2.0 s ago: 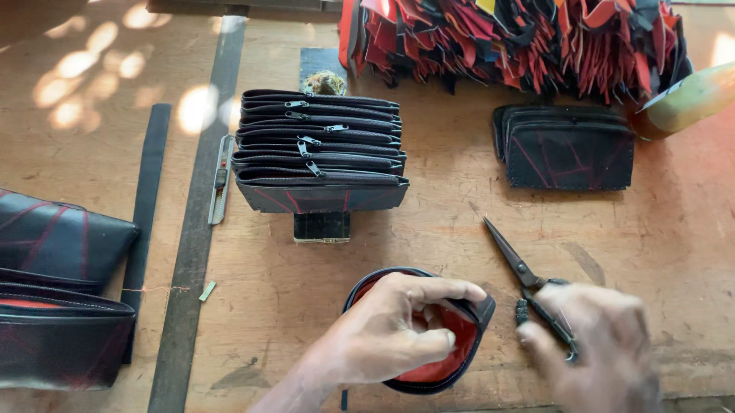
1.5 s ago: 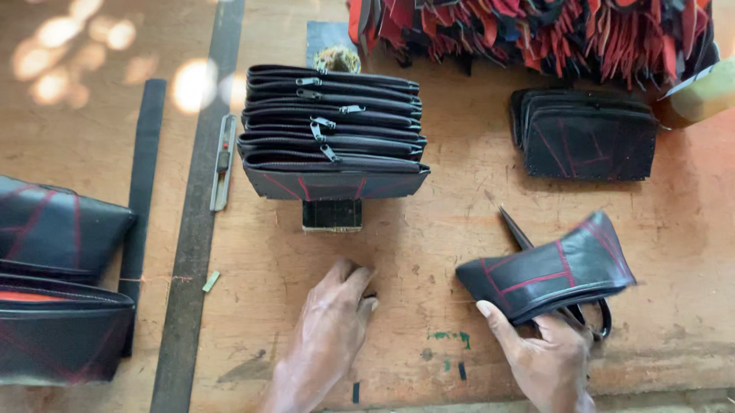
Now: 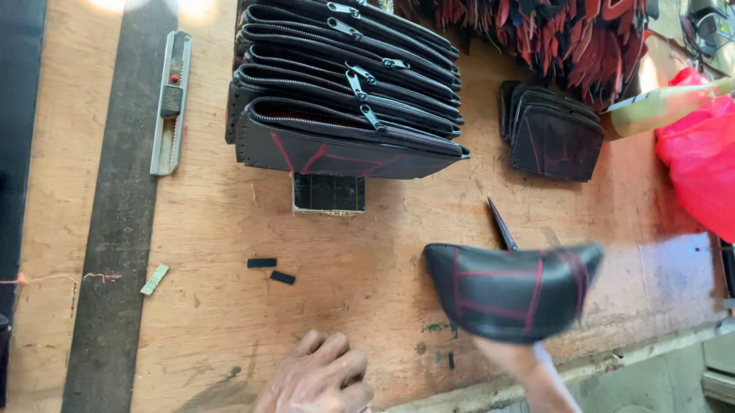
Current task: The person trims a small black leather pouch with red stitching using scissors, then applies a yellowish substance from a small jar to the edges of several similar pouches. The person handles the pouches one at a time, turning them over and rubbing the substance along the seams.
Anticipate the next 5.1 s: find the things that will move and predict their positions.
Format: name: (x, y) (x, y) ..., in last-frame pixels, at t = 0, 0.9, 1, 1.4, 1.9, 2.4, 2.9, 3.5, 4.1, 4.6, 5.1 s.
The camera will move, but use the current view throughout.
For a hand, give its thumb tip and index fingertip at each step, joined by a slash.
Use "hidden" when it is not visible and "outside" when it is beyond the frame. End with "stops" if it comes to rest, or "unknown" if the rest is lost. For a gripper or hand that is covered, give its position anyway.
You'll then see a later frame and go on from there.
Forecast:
black leather pouch with red stitching: (511, 289) (479, 274) (473, 272) (466, 278) (480, 284) (494, 277) (518, 271) (510, 274) (497, 283) (503, 279) (512, 263)
left hand: (361, 412)/(349, 404) (360, 402)/(358, 393) (358, 399)/(355, 386) (338, 371)/(341, 346) (325, 336)/(317, 308) (334, 339)/(330, 310) (339, 340)/(336, 312) (339, 342)/(339, 313) (333, 355)/(335, 326) (330, 354)/(332, 327) (327, 339)/(322, 312)
right hand: (467, 306)/(472, 279) (482, 316)/(477, 275) (482, 304)/(475, 262) (471, 283)/(450, 245) (489, 297)/(490, 245) (503, 270)/(487, 240) (546, 226)/(515, 232) (510, 280)/(495, 229) (503, 291)/(476, 261) (479, 286)/(464, 260) (485, 275)/(493, 247)

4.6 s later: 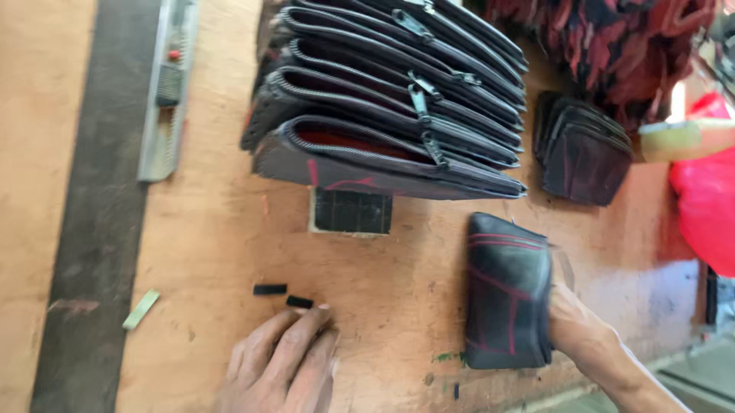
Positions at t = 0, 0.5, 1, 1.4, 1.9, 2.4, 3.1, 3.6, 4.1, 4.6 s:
black leather pouch with red stitching: (508, 293) (516, 273) (535, 303) (524, 312) (435, 324) (431, 341) (378, 337) (414, 331) stops
left hand: (322, 359)/(327, 332) (321, 346)/(319, 318) (325, 350)/(326, 320) (327, 348)/(330, 317) (441, 404)/(414, 289) (388, 393)/(418, 307) (369, 332)/(364, 295) (419, 331)/(400, 290) (401, 329)/(383, 289) (365, 366)/(370, 296)
right hand: (482, 296)/(468, 266) (486, 281)/(498, 254) (492, 289)/(505, 259) (478, 296)/(487, 268) (421, 304)/(408, 280) (519, 326)/(529, 288) (386, 333)/(395, 291) (425, 346)/(419, 281) (443, 331)/(456, 251) (427, 384)/(421, 287)

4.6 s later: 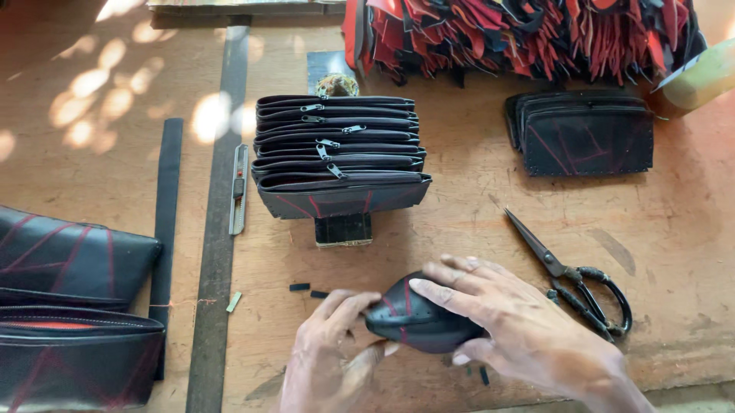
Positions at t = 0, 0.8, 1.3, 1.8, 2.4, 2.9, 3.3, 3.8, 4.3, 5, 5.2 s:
black leather pouch with red stitching: (423, 315) (465, 299) (440, 337) (474, 328) (443, 336) (442, 318) (409, 340) (410, 341) (410, 329) (405, 329) (421, 344)
left hand: (391, 347)/(380, 288) (422, 342)/(413, 311) (382, 340)/(382, 330) (444, 349)/(432, 302) (448, 353)/(428, 316) (419, 376)/(407, 287) (403, 379)/(394, 297) (414, 387)/(396, 299) (422, 367)/(411, 323) (400, 363)/(381, 299) (395, 372)/(361, 267)
right hand: (448, 361)/(415, 274) (437, 342)/(423, 297) (447, 352)/(443, 279) (492, 356)/(482, 281) (456, 341)/(454, 311) (454, 378)/(455, 274) (451, 393)/(425, 298) (455, 395)/(427, 306) (437, 367)/(433, 318) (438, 379)/(417, 290) (441, 366)/(405, 274)

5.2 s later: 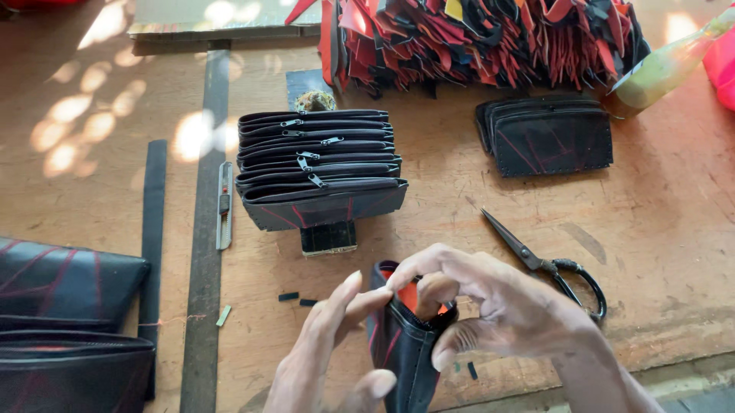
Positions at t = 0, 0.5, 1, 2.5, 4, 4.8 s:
black leather pouch with red stitching: (404, 342) (393, 331) (410, 328) (336, 319) (347, 329) (344, 327)
left hand: (381, 371)/(344, 273) (404, 379)/(379, 327) (396, 380)/(379, 300) (392, 367)/(397, 312) (349, 383)/(347, 297) (356, 367)/(338, 315)
right hand: (424, 361)/(386, 276) (419, 396)/(389, 292) (440, 397)/(412, 291) (415, 337)/(399, 321) (419, 333)/(395, 319) (388, 365)/(395, 283)

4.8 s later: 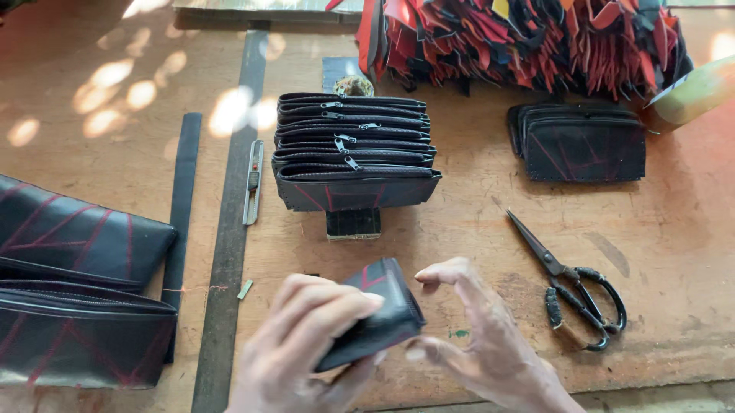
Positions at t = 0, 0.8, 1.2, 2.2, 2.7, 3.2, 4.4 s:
black leather pouch with red stitching: (370, 312) (378, 338) (439, 321) (423, 313) (415, 317) (401, 343) (381, 327)
left hand: (377, 353)/(368, 299) (391, 399)/(389, 261) (427, 370)/(412, 281) (430, 340)/(412, 309) (416, 333)/(424, 289) (422, 347)/(423, 263) (379, 361)/(372, 319)
right hand: (406, 355)/(419, 275) (416, 379)/(390, 295) (454, 399)/(432, 293) (467, 349)/(453, 306) (452, 354)/(430, 295) (429, 377)/(426, 347) (407, 360)/(392, 317)

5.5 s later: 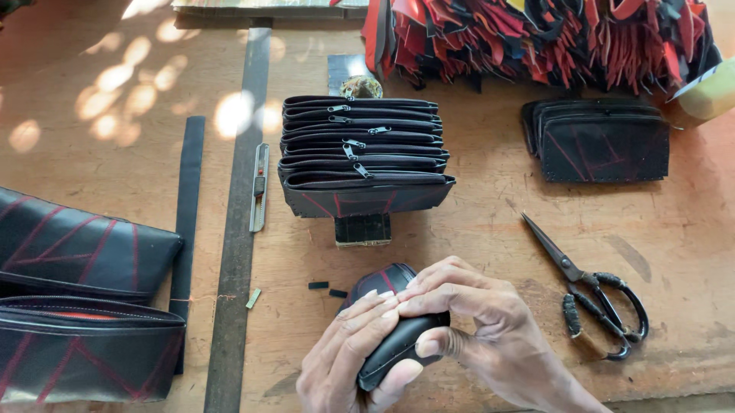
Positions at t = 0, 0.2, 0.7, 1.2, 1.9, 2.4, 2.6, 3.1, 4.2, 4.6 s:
black leather pouch with red stitching: (393, 327) (388, 323) (375, 339) (407, 332) (427, 333) (373, 292) (374, 291) (389, 296) (405, 285) (456, 302)
left hand: (420, 364)/(389, 311) (429, 383)/(383, 302) (367, 326)/(371, 292) (423, 371)/(393, 282) (438, 359)/(413, 285) (356, 277)/(364, 263) (347, 274)/(367, 268) (375, 290)/(386, 281) (424, 316)/(391, 263) (472, 351)/(439, 266)
right hand: (418, 350)/(406, 315) (407, 330)/(399, 309) (416, 310)/(417, 259) (431, 266)/(444, 255) (434, 272)/(425, 246) (444, 294)/(441, 261) (446, 368)/(436, 321) (440, 377)/(444, 351) (452, 361)/(455, 334) (471, 374)/(467, 317)

